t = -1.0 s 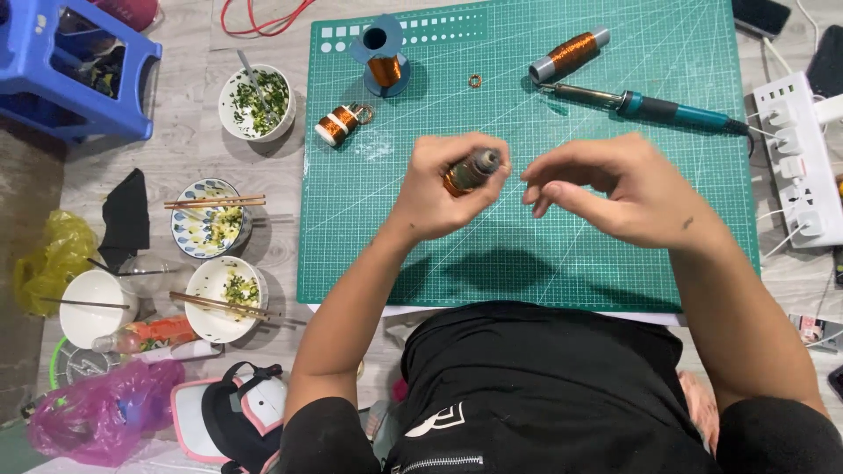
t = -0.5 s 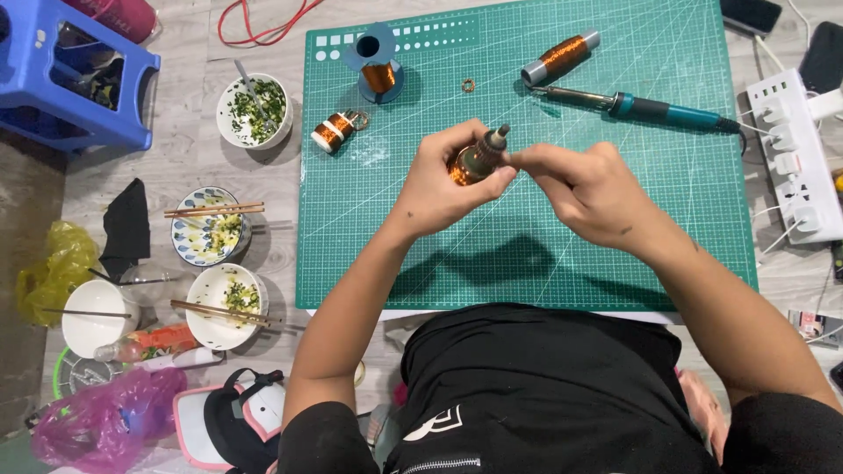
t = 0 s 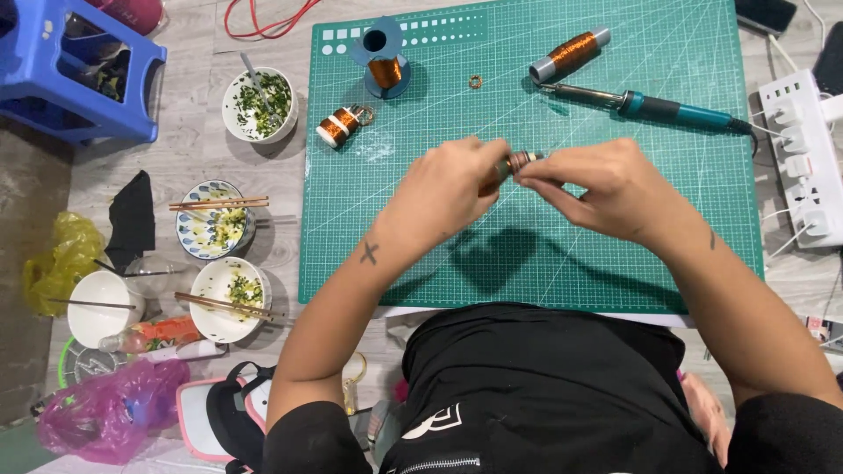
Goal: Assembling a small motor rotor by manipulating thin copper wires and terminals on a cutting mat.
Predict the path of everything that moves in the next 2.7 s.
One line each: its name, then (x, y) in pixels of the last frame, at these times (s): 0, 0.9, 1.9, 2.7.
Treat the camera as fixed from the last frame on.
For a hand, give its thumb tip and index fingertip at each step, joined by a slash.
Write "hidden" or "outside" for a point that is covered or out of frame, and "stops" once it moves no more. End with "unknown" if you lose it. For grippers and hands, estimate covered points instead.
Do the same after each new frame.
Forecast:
copper-wound motor rotor: (507, 166) (509, 184) (458, 112) (443, 106)
thin curly strand of copper wire: hidden hidden (530, 138) (566, 95)
left hand: (487, 187)/(497, 166) (499, 193)/(527, 165) (492, 118)/(485, 114) (477, 113)/(470, 111)
right hand: (530, 174)/(513, 179) (536, 161)/(517, 161) (544, 133)/(530, 119) (596, 95)/(579, 95)

